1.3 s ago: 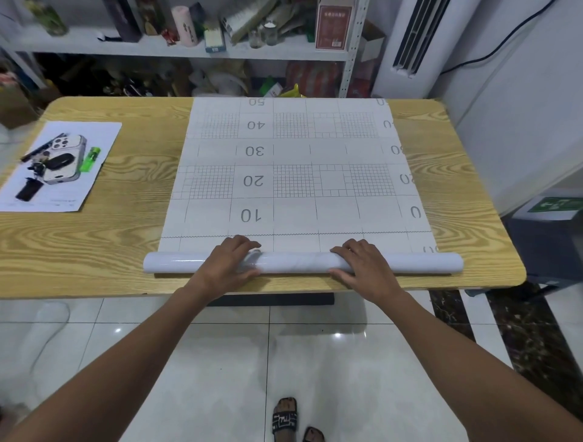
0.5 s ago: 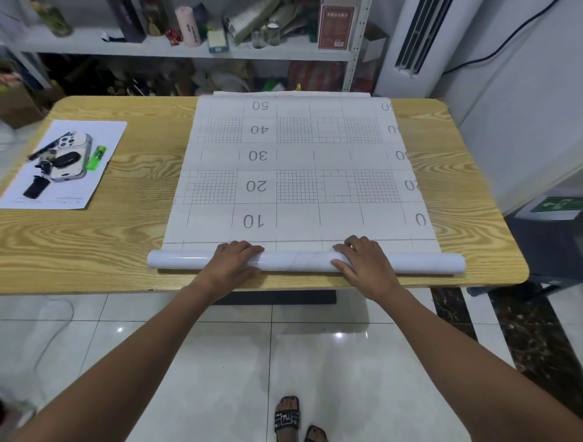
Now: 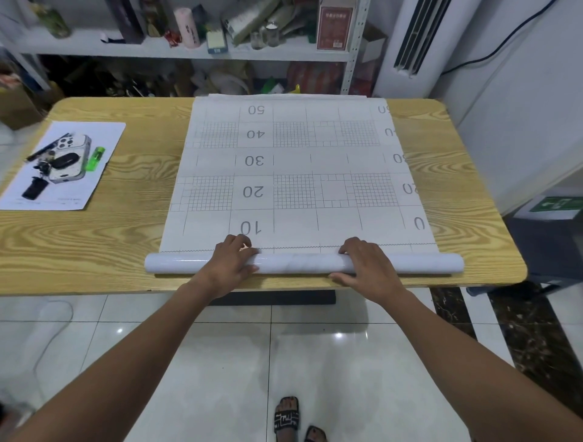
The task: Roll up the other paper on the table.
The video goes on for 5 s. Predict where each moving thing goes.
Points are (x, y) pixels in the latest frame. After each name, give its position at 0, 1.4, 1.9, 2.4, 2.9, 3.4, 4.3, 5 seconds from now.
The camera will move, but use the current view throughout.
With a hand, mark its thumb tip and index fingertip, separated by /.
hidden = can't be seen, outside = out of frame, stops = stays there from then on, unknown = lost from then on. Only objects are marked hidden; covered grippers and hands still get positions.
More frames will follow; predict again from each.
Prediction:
white grid-backed paper roll: (297, 190) (296, 183) (297, 180) (297, 181) (297, 177) (297, 178) (293, 180) (291, 182)
left hand: (258, 265)/(258, 250) (260, 277)/(257, 251) (262, 277)/(260, 252) (259, 268)/(259, 241) (255, 260)/(255, 247) (257, 281)/(261, 249) (261, 266)/(258, 246) (260, 262)/(259, 250)
right hand: (332, 276)/(343, 255) (334, 267)/(343, 257) (334, 266)/(341, 251) (330, 274)/(338, 249) (329, 275)/(336, 256) (332, 269)/(335, 250) (336, 263)/(341, 249) (330, 276)/(339, 251)

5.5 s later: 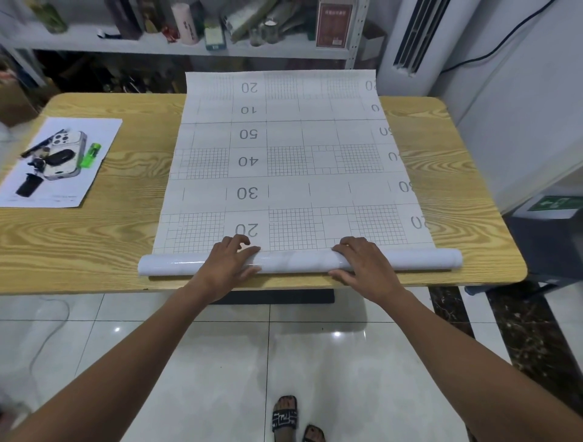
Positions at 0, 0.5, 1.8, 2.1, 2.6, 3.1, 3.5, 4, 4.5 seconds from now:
left hand: (259, 267)/(254, 255) (240, 278)/(255, 249) (257, 254)/(256, 242) (254, 252)/(256, 240) (254, 278)/(255, 245) (254, 277)/(259, 247) (261, 266)/(262, 246) (262, 261)/(261, 247) (258, 255)/(260, 239)
right hand: (330, 270)/(336, 253) (330, 262)/(335, 248) (328, 270)/(335, 242) (329, 266)/(337, 246) (331, 261)/(335, 244) (330, 259)/(335, 239) (333, 258)/(339, 250) (331, 273)/(339, 254) (333, 272)/(340, 252)

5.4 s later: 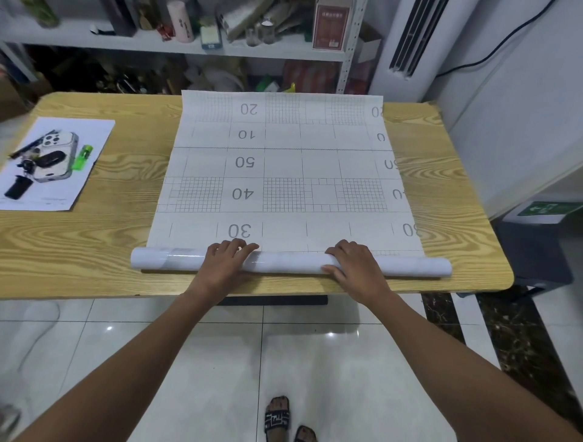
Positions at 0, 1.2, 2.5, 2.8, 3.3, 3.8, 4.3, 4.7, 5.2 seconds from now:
white grid-backed paper roll: (284, 188) (282, 192) (285, 197) (285, 199) (283, 202) (282, 203) (283, 200) stops
left hand: (241, 282)/(254, 248) (256, 270)/(253, 252) (247, 283)/(252, 253) (241, 283)/(249, 257) (245, 277)/(249, 251) (247, 271)/(245, 254) (247, 261)/(245, 240) (256, 271)/(252, 244) (255, 278)/(255, 247)
right hand: (323, 262)/(330, 256) (318, 279)/(326, 256) (324, 273)/(328, 254) (324, 271)/(328, 261) (323, 273)/(327, 259) (317, 283)/(323, 256) (319, 282)/(323, 250) (320, 273)/(323, 248) (323, 264)/(330, 252)

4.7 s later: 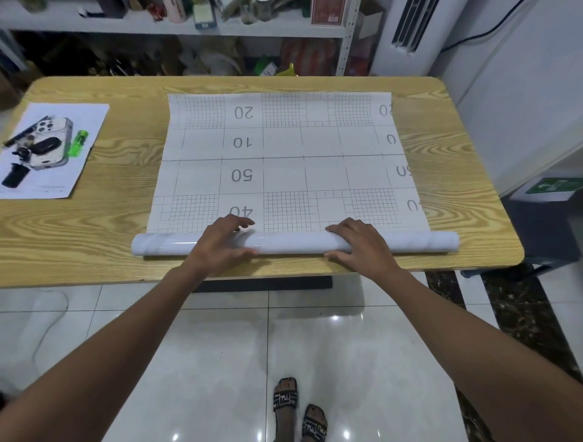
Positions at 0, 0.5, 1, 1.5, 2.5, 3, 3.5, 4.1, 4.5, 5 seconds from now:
white grid-backed paper roll: (287, 179) (287, 179) (287, 182) (283, 187) (286, 185) (288, 189) (288, 192) stops
left hand: (261, 252)/(256, 225) (260, 260)/(258, 229) (254, 264)/(256, 236) (257, 256)/(255, 237) (251, 258)/(250, 232) (252, 264)/(249, 232) (255, 258)/(252, 236) (253, 248)/(250, 233) (248, 247)/(247, 234) (255, 248)/(251, 234)

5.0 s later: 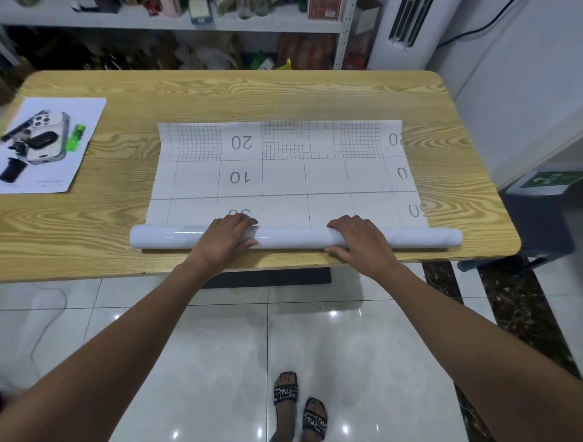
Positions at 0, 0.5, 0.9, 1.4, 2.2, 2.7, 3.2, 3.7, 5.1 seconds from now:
white grid-backed paper roll: (288, 188) (291, 190) (287, 194) (288, 192) (286, 196) (289, 198) (292, 199) (289, 202) (287, 209)
left hand: (256, 240)/(252, 226) (251, 256)/(251, 223) (251, 255)/(251, 226) (247, 249)/(248, 223) (249, 237)/(248, 221) (252, 243)/(250, 228) (254, 251)/(252, 225) (251, 255)/(253, 226) (253, 238)/(253, 220)

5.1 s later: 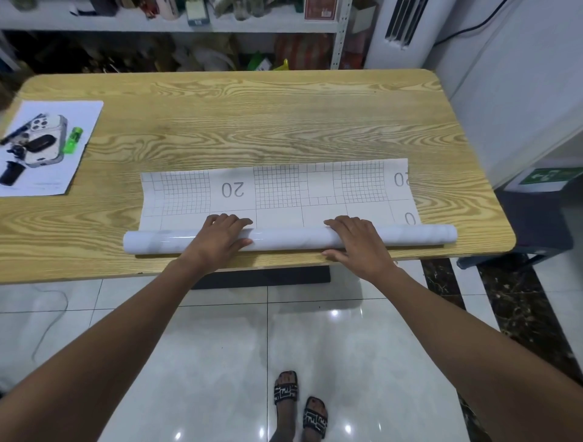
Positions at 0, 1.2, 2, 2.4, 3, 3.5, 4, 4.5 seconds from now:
white grid-backed paper roll: (282, 208) (280, 208) (284, 211) (286, 213) (286, 218) (285, 220) stops
left hand: (249, 237)/(249, 220) (252, 243)/(251, 222) (254, 248)/(252, 219) (253, 247)/(253, 222) (258, 236)/(253, 223) (255, 234)/(254, 214) (262, 238)/(256, 215) (261, 250)/(261, 221)
right hand: (322, 253)/(330, 225) (325, 242)/(331, 221) (329, 230)/(331, 222) (331, 228)/(333, 226) (331, 236)/(336, 226) stops

